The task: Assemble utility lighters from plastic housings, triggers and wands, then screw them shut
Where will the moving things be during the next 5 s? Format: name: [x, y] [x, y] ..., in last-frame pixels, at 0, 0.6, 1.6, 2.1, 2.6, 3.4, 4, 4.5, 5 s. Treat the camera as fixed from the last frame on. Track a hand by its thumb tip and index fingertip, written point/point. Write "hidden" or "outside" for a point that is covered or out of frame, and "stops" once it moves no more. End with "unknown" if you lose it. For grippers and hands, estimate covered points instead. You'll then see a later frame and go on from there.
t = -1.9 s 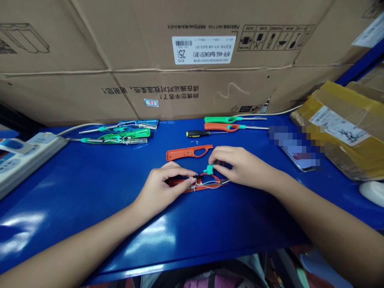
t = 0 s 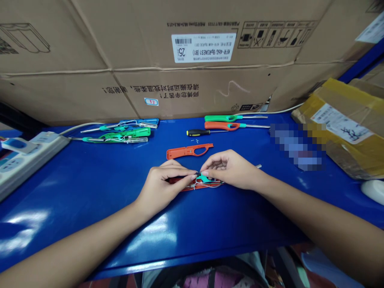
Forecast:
left hand: [195, 177]/[199, 175] [194, 178]/[198, 172] [194, 179]/[198, 174] [194, 178]/[197, 173] [194, 178]/[198, 173] [195, 178]/[201, 174] [195, 178]/[200, 174] [196, 183]/[203, 175] [196, 193]/[201, 178]
right hand: [202, 175]/[201, 174] [205, 175]/[202, 175] [209, 177]/[208, 177] [204, 174]/[204, 171] [203, 174]/[203, 168] [205, 180]/[202, 174] [203, 180]/[201, 175] [206, 183]/[206, 174] [206, 183]/[206, 179]

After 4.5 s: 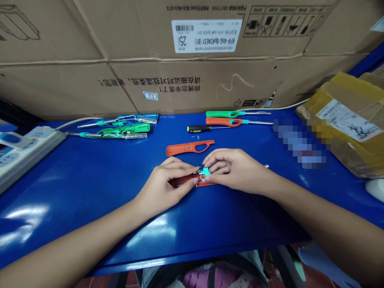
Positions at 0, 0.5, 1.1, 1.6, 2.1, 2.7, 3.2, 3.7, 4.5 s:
left hand: [197, 181]/[204, 172] [196, 190]/[202, 175] stops
right hand: [207, 180]/[207, 171] [207, 180]/[207, 177] [206, 178]/[201, 173] [214, 174]/[209, 174] [217, 177]/[217, 179] [225, 179]/[225, 184] [223, 179]/[225, 185] [220, 181]/[223, 184] [211, 177]/[204, 176]

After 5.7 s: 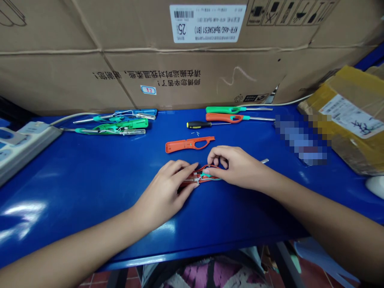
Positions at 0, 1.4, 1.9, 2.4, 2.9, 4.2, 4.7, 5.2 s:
teal plastic trigger: [205, 174] [204, 170] [205, 168] [203, 184] [202, 181] [201, 179] [201, 179] [199, 173]
clear lighter fuel tank: [190, 181] hidden hidden hidden hidden hidden hidden [186, 201]
left hand: [196, 183]/[202, 165] [195, 173]/[200, 171] [193, 169]/[197, 166] [203, 180]/[198, 190] [200, 187]/[200, 192] [198, 184]/[192, 192] [199, 186]/[191, 192] [199, 179]/[199, 177]
right hand: [208, 171]/[212, 168] [203, 172]/[207, 169] [211, 172]/[213, 175] [204, 186]/[204, 182] [207, 185]/[205, 180] [209, 181]/[202, 177] [209, 181]/[203, 178] [208, 175]/[207, 177]

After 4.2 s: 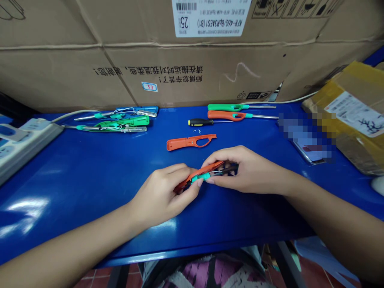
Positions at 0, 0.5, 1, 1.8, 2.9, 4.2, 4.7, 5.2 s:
orange lighter housing half: [197, 174] [197, 175] [195, 170] [194, 173] [189, 182] [192, 178] stops
teal plastic trigger: [202, 177] [202, 177] [200, 171] [199, 170] [204, 175] [205, 171] stops
clear lighter fuel tank: hidden hidden [187, 199] [187, 199] [186, 184] stops
left hand: [199, 182]/[192, 190] [200, 184]/[192, 190] [200, 177]/[200, 175] [192, 168]/[198, 164] [183, 189]/[181, 183] [190, 180]/[186, 176] [191, 180]/[188, 176] [191, 180]/[191, 176]
right hand: [210, 179]/[203, 175] [210, 179]/[204, 176] [209, 173]/[208, 175] [203, 169]/[202, 161] [197, 183]/[193, 181] [201, 175]/[200, 174] [201, 173]/[200, 170] [198, 178]/[198, 171]

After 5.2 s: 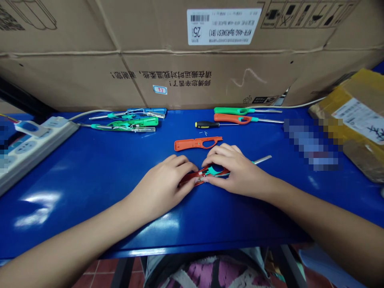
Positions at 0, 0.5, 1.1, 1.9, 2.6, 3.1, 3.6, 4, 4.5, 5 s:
orange lighter housing half: [200, 175] [202, 175] [193, 171] [190, 168] [187, 166] [187, 166] [187, 165] [187, 164] [189, 164] [185, 163]
teal plastic trigger: [211, 170] [212, 171] [202, 168] [199, 166] [195, 164] [196, 163] [195, 162] [195, 161] [196, 161] hidden
metal lighter wand with teal collar: [254, 162] [255, 165] [252, 162] [247, 161] [242, 161] [240, 160] stops
left hand: [198, 179]/[198, 176] [199, 179]/[201, 171] [191, 175]/[197, 168] [188, 173]/[193, 168] [186, 170]/[190, 165] [186, 170]/[189, 168] [186, 168]/[190, 168] [186, 168]/[189, 167] [199, 168]/[202, 156] [213, 162]/[213, 161]
right hand: [204, 178]/[205, 171] [230, 172]/[229, 163] [234, 168]/[233, 170] [230, 166]/[227, 171] [220, 163]/[221, 166] [219, 162]/[222, 164] [223, 158]/[223, 163] [222, 158]/[222, 161] [221, 157]/[219, 162] [220, 157]/[219, 163]

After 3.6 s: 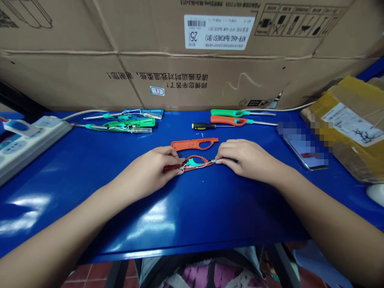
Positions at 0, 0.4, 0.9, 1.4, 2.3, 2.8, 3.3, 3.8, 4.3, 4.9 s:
left hand: [183, 169]/[186, 169] [183, 169]/[185, 168] [195, 169]/[198, 157] [209, 162]/[209, 161] [207, 159]/[210, 160] [208, 164]/[211, 161] [210, 164]/[213, 161] [210, 164]/[211, 161] [210, 162]/[213, 161] [211, 160]/[212, 161]
right hand: [219, 159]/[219, 164] [218, 159]/[218, 162] [217, 157]/[215, 163] [216, 158]/[215, 164] [213, 157]/[213, 159] [214, 160]/[212, 161] [217, 157]/[214, 161] stops

